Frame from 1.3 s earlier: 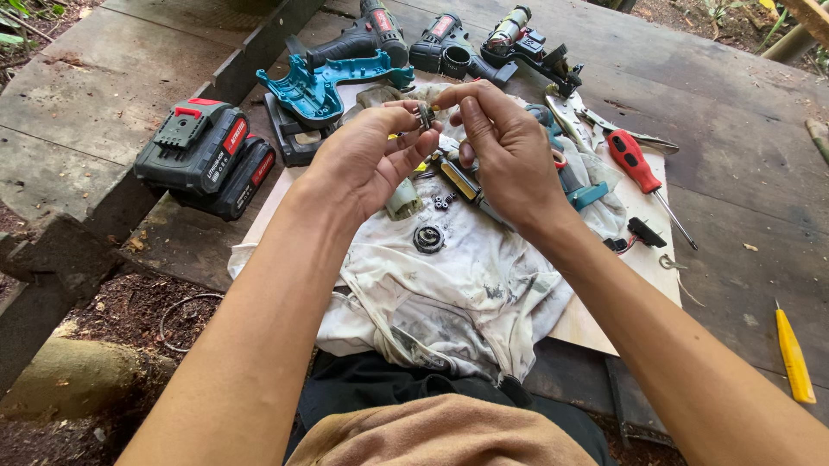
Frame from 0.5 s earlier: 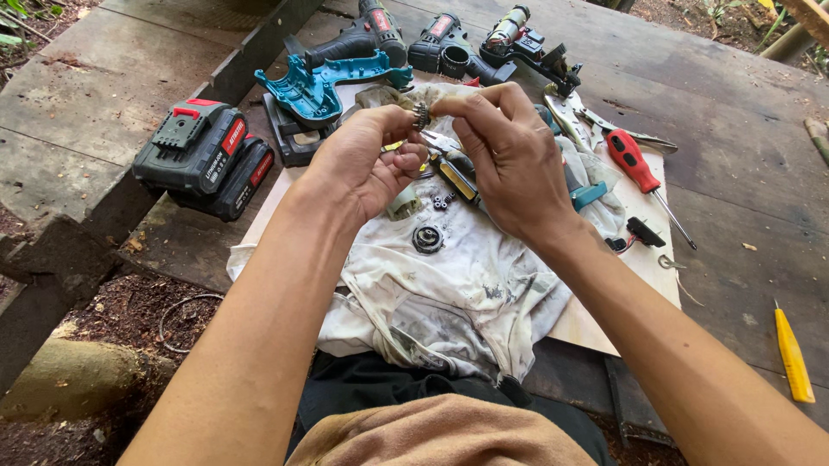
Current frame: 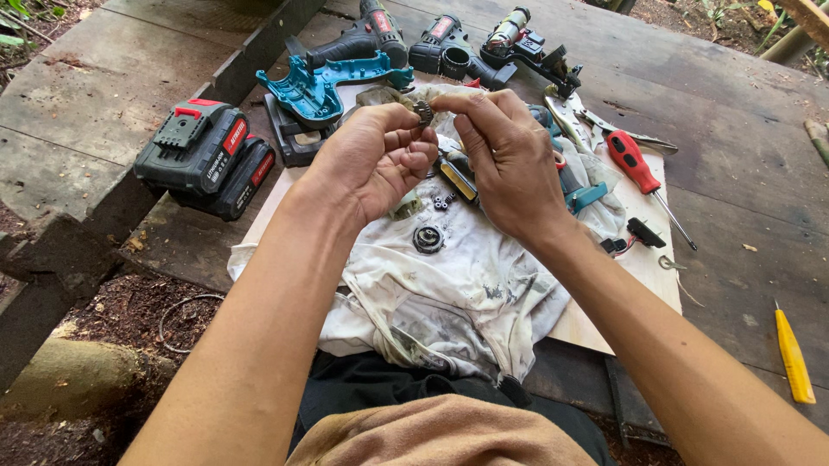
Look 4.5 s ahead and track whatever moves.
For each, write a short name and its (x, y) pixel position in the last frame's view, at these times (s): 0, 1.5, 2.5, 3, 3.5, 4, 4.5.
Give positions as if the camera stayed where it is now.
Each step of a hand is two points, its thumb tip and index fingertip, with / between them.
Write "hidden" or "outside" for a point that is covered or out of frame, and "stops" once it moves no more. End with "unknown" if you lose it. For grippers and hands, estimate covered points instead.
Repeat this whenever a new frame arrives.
left hand: (412, 114)/(423, 125) (412, 108)/(427, 116) (405, 120)/(414, 129) (405, 115)/(408, 121) (402, 119)/(404, 123) (409, 124)/(411, 124) (421, 124)/(421, 122)

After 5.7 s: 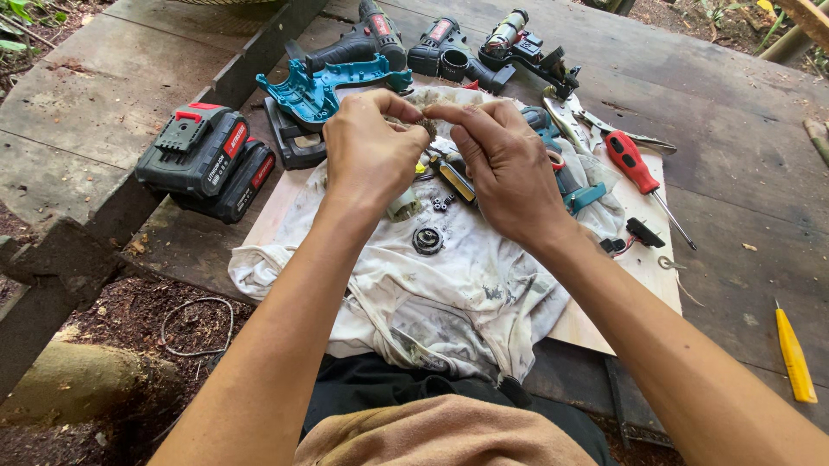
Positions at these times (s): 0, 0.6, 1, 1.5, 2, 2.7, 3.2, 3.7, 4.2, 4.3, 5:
round metal gear carrier: (427, 128) (429, 128) (430, 129) (431, 130) (416, 116) (426, 119) (409, 109) (413, 111) (426, 129) (432, 140) (445, 149)
left hand: (421, 132)/(410, 119) (418, 124)/(385, 106) (424, 119)/(395, 99) (423, 119)/(393, 96) (412, 105)/(415, 94) (419, 119)/(424, 106) (393, 107)/(404, 102) (406, 118)/(411, 104) (415, 119)/(414, 123) (423, 132)/(413, 134) (406, 136)/(401, 123)
right hand: (453, 127)/(432, 109) (458, 129)/(438, 114) (463, 119)/(443, 100) (466, 120)/(446, 105) (449, 131)/(429, 98) (458, 127)/(436, 99) (441, 163)/(431, 111) (456, 128)/(438, 95) (436, 150)/(443, 115) (430, 163)/(439, 116) (435, 162)/(450, 134)

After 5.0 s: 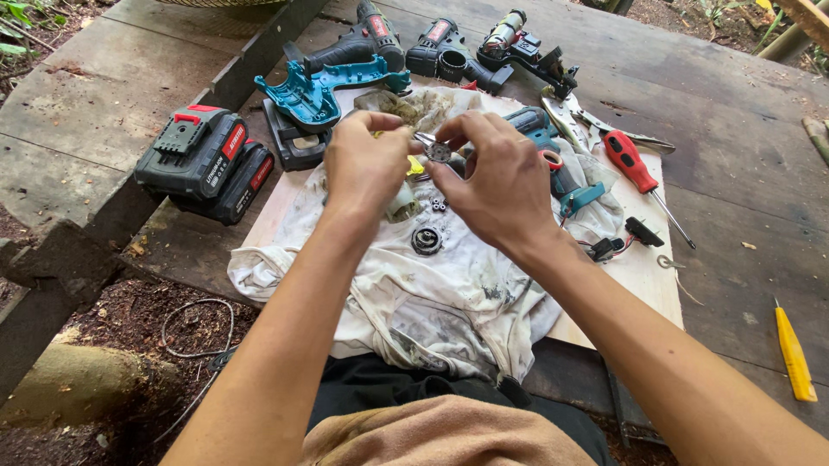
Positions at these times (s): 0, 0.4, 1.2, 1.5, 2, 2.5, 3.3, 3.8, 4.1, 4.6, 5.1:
round metal gear carrier: (439, 153) (451, 154) (436, 110) (434, 118) (417, 143) (415, 138) (403, 145) (400, 150) (404, 151) (410, 154) (413, 153)
pale cylindrical gearbox housing: (402, 205) (401, 202) (385, 139) (405, 147) (406, 159) (406, 155) (397, 152) (394, 157) (395, 165) (402, 161) (403, 162)
left hand: (401, 140)/(395, 127) (384, 191)/(414, 162) (398, 160)/(377, 104) (429, 171)/(400, 111) (431, 184)/(399, 119) (427, 180)/(393, 115) stops
right hand: (429, 166)/(445, 138) (442, 169)/(460, 142) (426, 130)/(445, 101) (424, 140)/(441, 104) (426, 163)/(421, 124) (422, 156)/(410, 122) (424, 125)/(420, 100) (412, 149)/(412, 134) (414, 154)/(406, 141) (426, 149)/(420, 135) (418, 145)/(412, 137)

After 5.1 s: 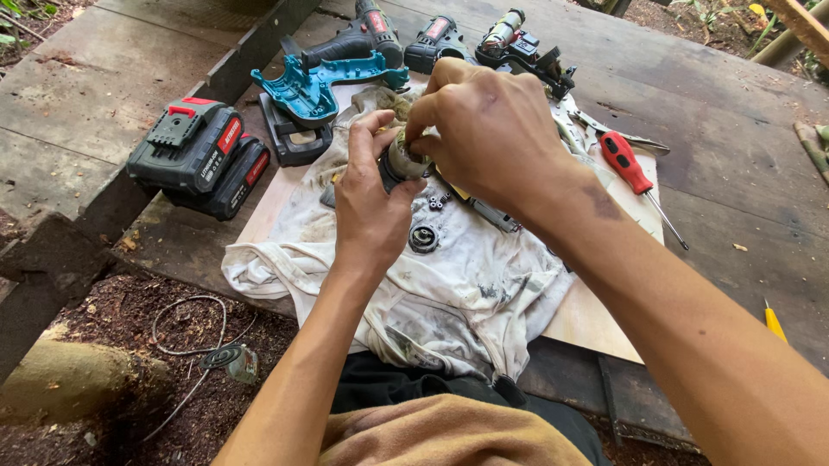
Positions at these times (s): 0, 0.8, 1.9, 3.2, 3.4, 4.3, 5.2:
round metal gear carrier: (413, 151) (418, 154) (413, 156) hidden hidden (391, 141) hidden
pale cylindrical gearbox housing: (404, 159) (412, 162) (406, 165) (407, 167) (407, 165) (389, 144) (406, 212)
left hand: (421, 178)/(387, 114) (428, 186)/(391, 118) (427, 182)/(387, 115) (427, 189)/(390, 119) (429, 187)/(388, 119) (391, 162)/(368, 91) (389, 208)/(424, 152)
right hand: (418, 143)/(412, 135) (431, 149)/(425, 139) (419, 165)/(430, 147) (433, 164)/(429, 148) (425, 163)/(431, 137) (454, 174)/(456, 164) (447, 196)/(445, 173)

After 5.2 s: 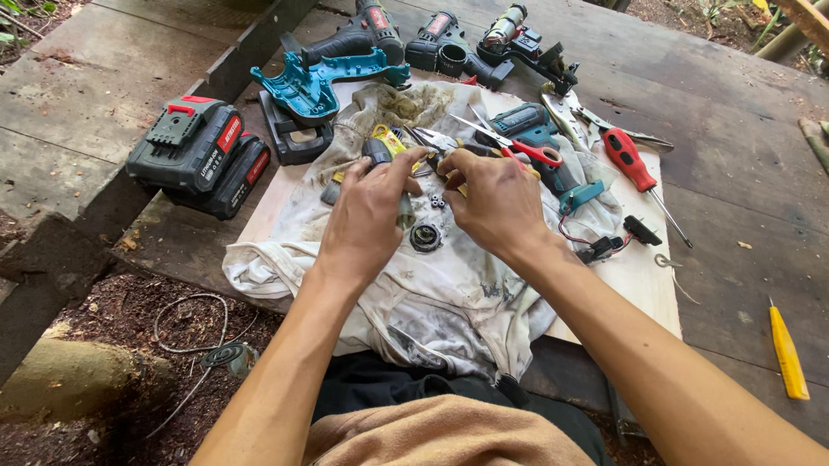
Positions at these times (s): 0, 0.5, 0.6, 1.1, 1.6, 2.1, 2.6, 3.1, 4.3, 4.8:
yellow grease packet: (387, 140) hidden hidden hidden (423, 120) (419, 161) (421, 178) (417, 191) (414, 179) (411, 150)
tiny metal planet gear: hidden hidden hidden (437, 183) (445, 154) (440, 136) (442, 153) (438, 169) (443, 161) hidden
left hand: (387, 205)/(422, 149) (409, 153)/(419, 154) (410, 151)/(416, 147) (411, 148)/(415, 145) (403, 86)/(409, 82) (426, 145)/(418, 130) (419, 168)/(411, 127) (419, 178)/(406, 131) (408, 162)/(401, 130) (395, 141)/(391, 112)
right hand: (446, 193)/(443, 170) (437, 199)/(444, 171) (435, 201)/(442, 172) (444, 185)/(453, 157) (450, 154)/(468, 130) (448, 138)/(458, 114) (445, 154)/(440, 133) (439, 169)/(430, 148) (457, 163)/(445, 144) (443, 195)/(443, 171)

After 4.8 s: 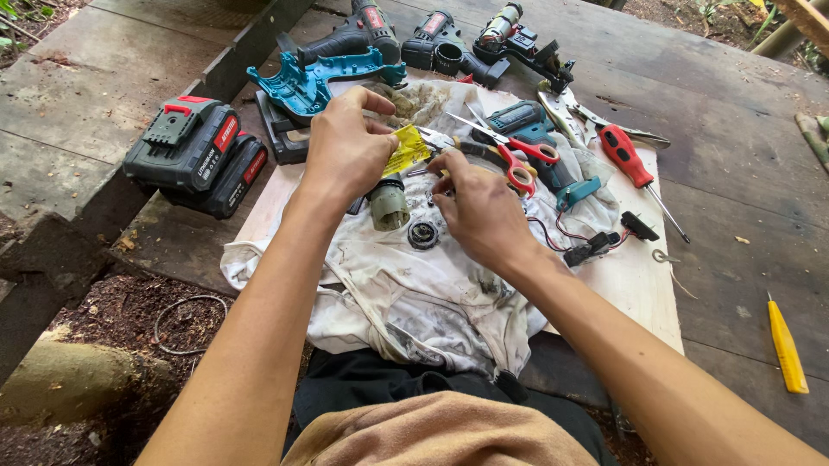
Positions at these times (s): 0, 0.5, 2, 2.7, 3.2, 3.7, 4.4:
yellow grease packet: (407, 150) (406, 151) (418, 177) (417, 179) (414, 163) (423, 165) (431, 184)
tiny metal planet gear: hidden (430, 199) (439, 152) (438, 154) (453, 148) hidden hidden
left hand: (390, 141)/(387, 113) (389, 143)/(385, 111) (414, 161)/(409, 116) (422, 164)/(407, 117) (413, 142)/(400, 106) (409, 144)/(430, 119) (411, 149)/(430, 131)
right hand: (439, 195)/(439, 170) (436, 199)/(431, 176) (447, 148)/(428, 157) (450, 148)/(433, 159) (463, 143)/(445, 149) (444, 206)/(453, 183) (453, 201)/(466, 171)

